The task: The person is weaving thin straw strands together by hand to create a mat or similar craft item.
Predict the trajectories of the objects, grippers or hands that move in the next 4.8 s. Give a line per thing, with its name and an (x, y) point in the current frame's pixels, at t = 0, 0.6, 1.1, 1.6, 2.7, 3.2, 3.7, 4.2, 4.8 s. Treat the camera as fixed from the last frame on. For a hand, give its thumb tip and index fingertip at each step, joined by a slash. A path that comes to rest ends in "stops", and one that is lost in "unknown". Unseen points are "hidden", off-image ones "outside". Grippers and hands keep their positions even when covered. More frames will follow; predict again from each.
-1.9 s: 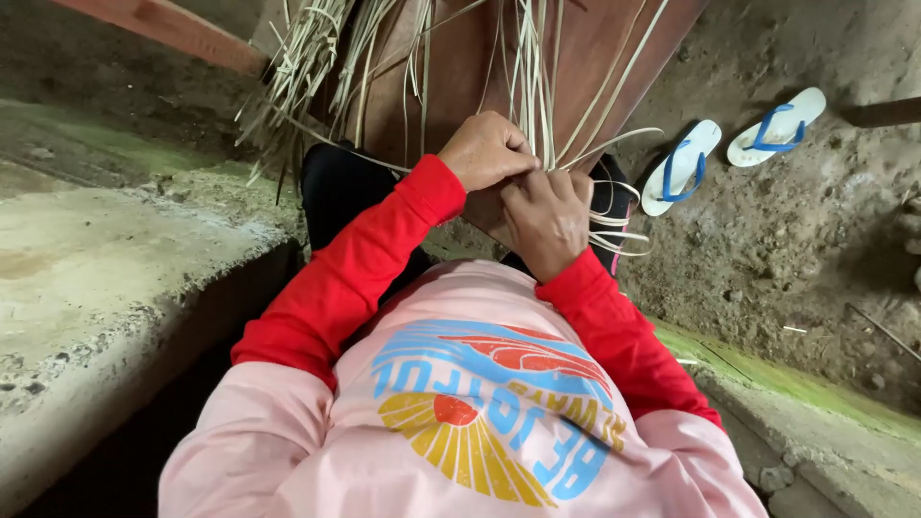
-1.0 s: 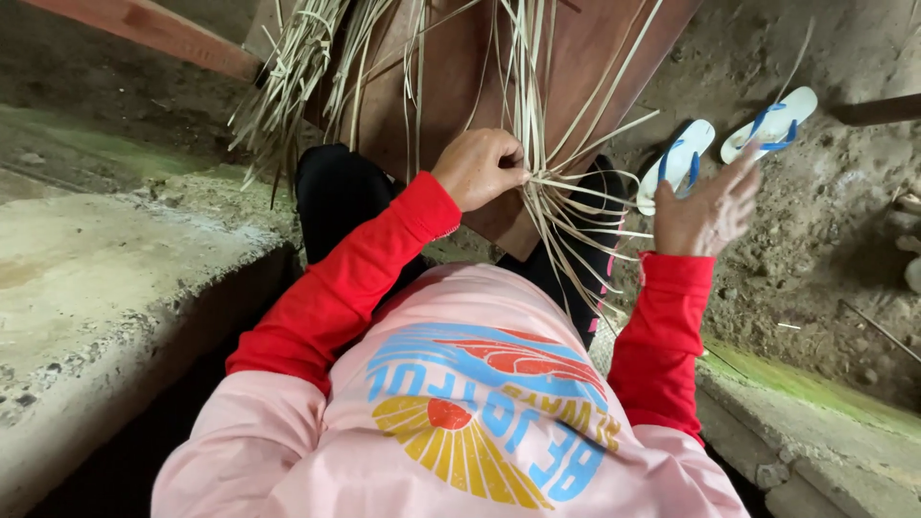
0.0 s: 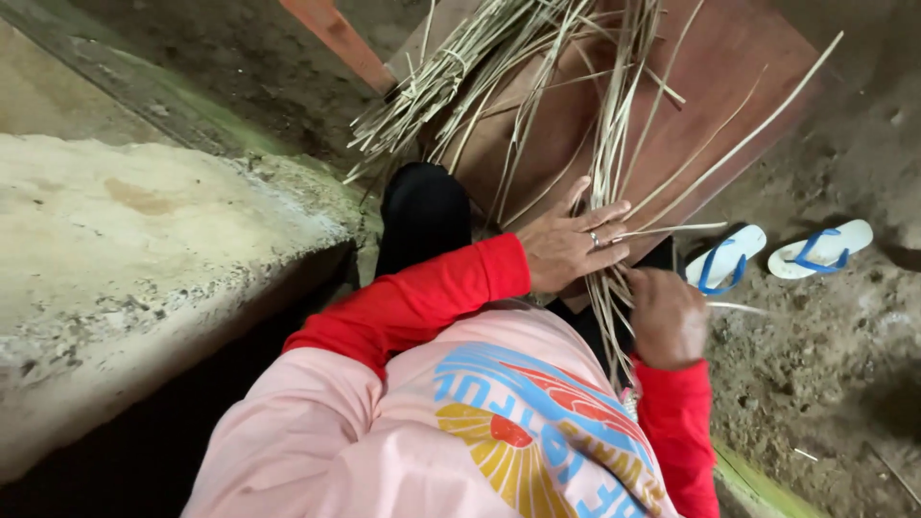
thin straw strand: hidden hidden (462, 177) (525, 251) (506, 234) (531, 274) (562, 286) (504, 234) (596, 212)
left hand: (596, 249)/(629, 245) (534, 142)/(540, 128) (503, 109)/(506, 125) (520, 279)/(518, 284) (440, 100)/(456, 114) (491, 203)/(483, 173) (548, 281)/(560, 268) (586, 269)/(582, 274) (504, 192)/(501, 200)
right hand: (630, 273)/(636, 281) (676, 303)/(674, 301) (685, 305)/(679, 301) (553, 271)/(545, 240) (574, 335)/(568, 325) (591, 317)/(588, 311) (606, 313)/(595, 313) (590, 288)/(583, 270) (783, 253)/(771, 250)

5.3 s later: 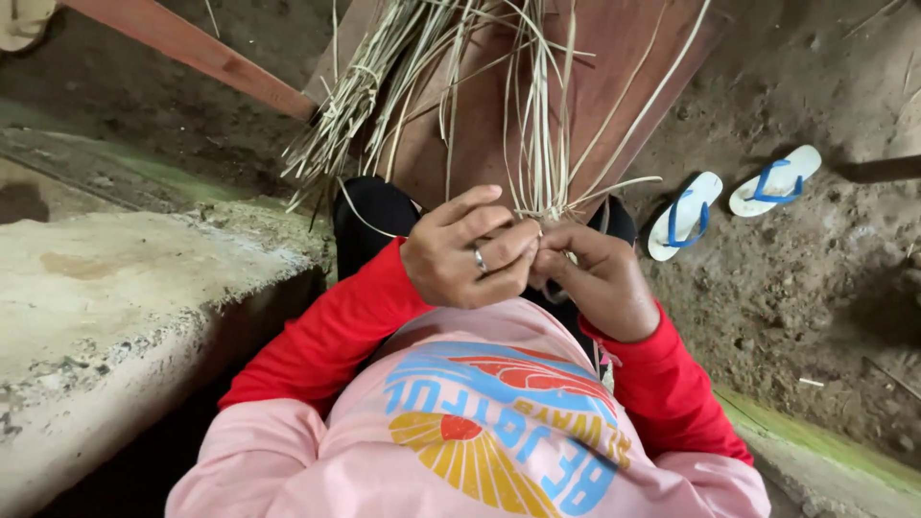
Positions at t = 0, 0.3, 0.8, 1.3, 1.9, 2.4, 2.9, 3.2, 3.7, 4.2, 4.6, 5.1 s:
thin straw strand: (417, 239) (502, 207) (497, 173) (458, 200) (502, 189) (499, 166) (452, 186) (512, 185) (496, 266) (510, 209) (517, 218) (468, 238)
left hand: (530, 240)/(526, 247) (446, 167)/(439, 177) (406, 184)/(404, 168) (526, 236)/(525, 233) (456, 174)/(458, 182) (375, 143)/(376, 141) (528, 233)/(531, 232) (439, 173)/(442, 176) (490, 260)/(475, 272) (358, 225)/(362, 226) (322, 240)/(323, 241) (400, 251)/(397, 260)
right hand: (544, 261)/(534, 256) (572, 257)/(565, 256) (575, 256)/(566, 259) (544, 247)/(543, 243) (610, 238)/(611, 244) (605, 237)/(601, 239) (569, 256)/(567, 265) (658, 230)/(665, 236) (512, 237)/(508, 233) (739, 206)/(737, 201) (803, 203)/(797, 206) (541, 254)/(539, 219)

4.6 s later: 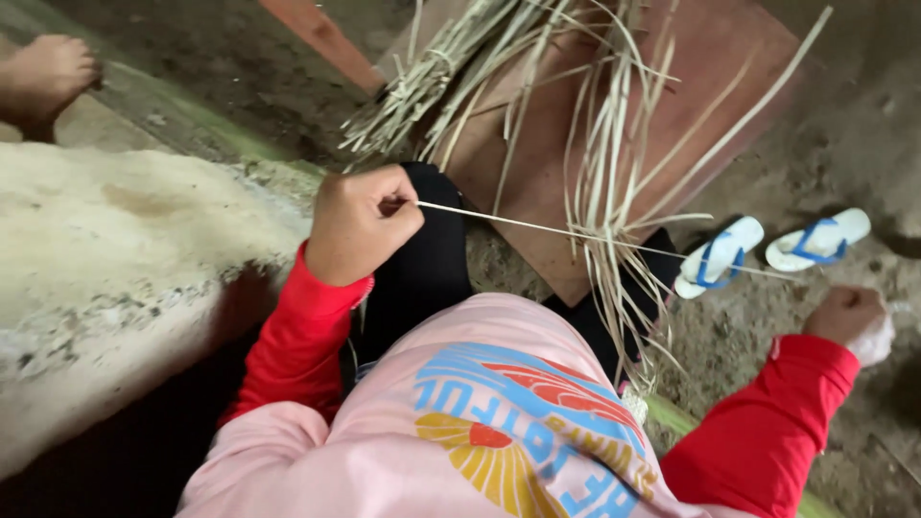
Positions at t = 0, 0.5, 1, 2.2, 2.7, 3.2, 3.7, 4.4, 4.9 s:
thin straw strand: (576, 235) (540, 243) (576, 231) (534, 228) (537, 234) (529, 230) (536, 246) (545, 80) (567, 180)
left hand: (404, 208)/(405, 209) (480, 238)/(476, 247) (347, 150)/(351, 163) (617, 244)/(624, 188) (503, 86)/(527, 111) (463, 76)/(484, 95) (435, 83)/(447, 79) (439, 73)/(445, 49) outside
right hand: (856, 291)/(848, 293) (600, 276)/(609, 242) (828, 294)/(827, 257) (595, 236)/(578, 234) (579, 304)/(565, 303) (605, 316)/(590, 299) (651, 356)/(638, 359) (570, 135)/(575, 135) (631, 114)/(627, 110)

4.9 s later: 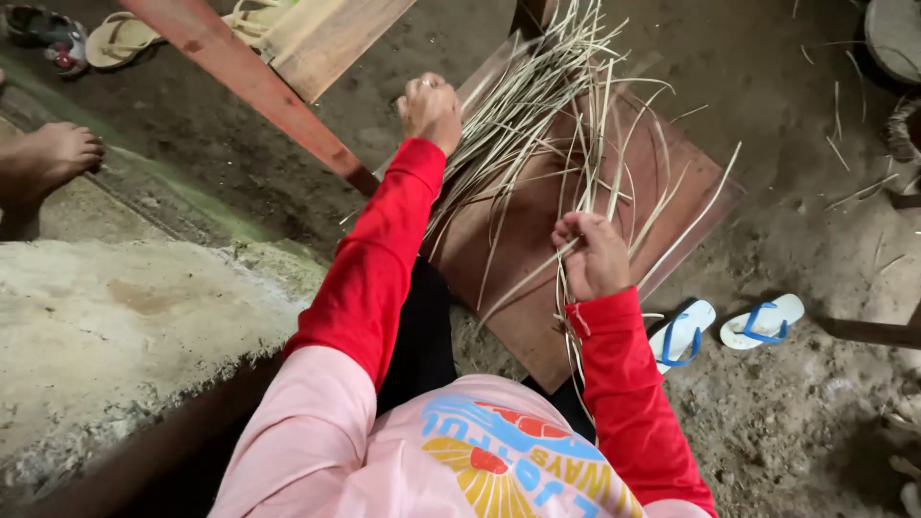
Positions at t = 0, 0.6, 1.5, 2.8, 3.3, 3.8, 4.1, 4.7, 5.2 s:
thin straw strand: (535, 273) (510, 263) (499, 271) (505, 303) (487, 256) (500, 332) (514, 336) (511, 348) (521, 346)
flat straw strand: hidden hidden (454, 140) (467, 226) (419, 272) (455, 242) (437, 336) (395, 305) (375, 293)
left hand: (454, 106)/(454, 105) (499, 79)/(512, 97) (425, 209)/(437, 220) (500, 186)/(499, 194) (474, 169)/(473, 170) (467, 251)/(470, 245) (462, 266)/(463, 264) (408, 249)/(408, 248) (389, 247)/(387, 246)
right hand: (587, 218)/(583, 214) (542, 234)/(550, 213) (518, 176)/(518, 148) (498, 243)/(495, 235) (509, 235)/(503, 225) (482, 253)/(475, 240) (536, 214)/(519, 219) (547, 342)/(550, 339) (554, 337)/(555, 344)

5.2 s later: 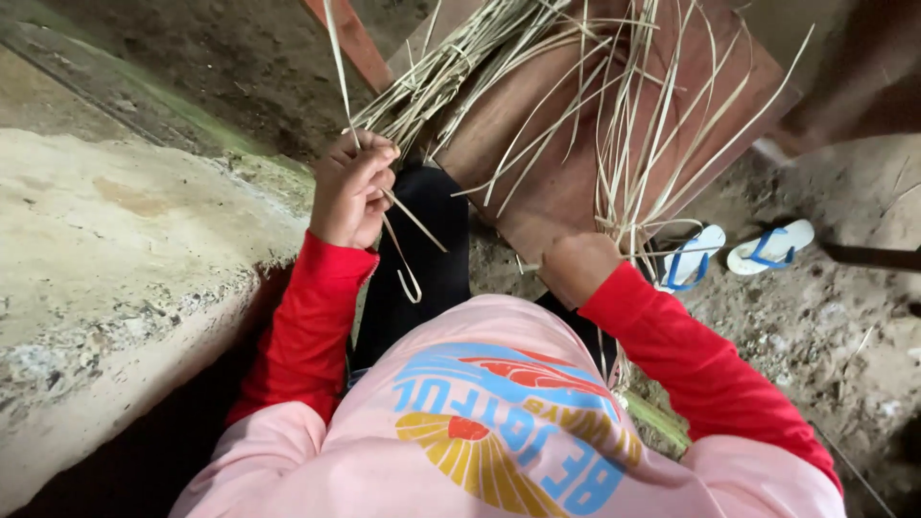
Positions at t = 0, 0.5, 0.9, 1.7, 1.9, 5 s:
flat straw strand: (377, 201) (362, 161) (423, 113) (556, 223) (569, 264) hidden
left hand: (392, 148)/(390, 148) (391, 144)/(384, 136) (448, 149)/(452, 148) (513, 242)/(512, 247) (533, 280)/(533, 282) (526, 348)/(507, 354)
right hand: (565, 256)/(566, 263) outside (491, 149)/(460, 140) (659, 262)/(650, 246) (579, 291)/(576, 282) (867, 461)/(867, 477)

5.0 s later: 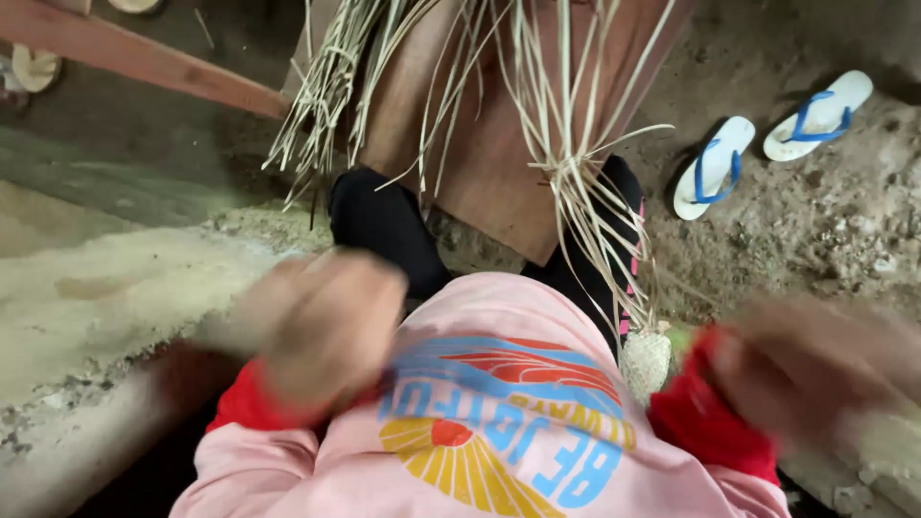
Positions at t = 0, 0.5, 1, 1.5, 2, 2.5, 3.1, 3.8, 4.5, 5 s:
flat straw strand: hidden hidden hidden (558, 192) (548, 223) (508, 174) (479, 113) (508, 152) (446, 158) (442, 157)

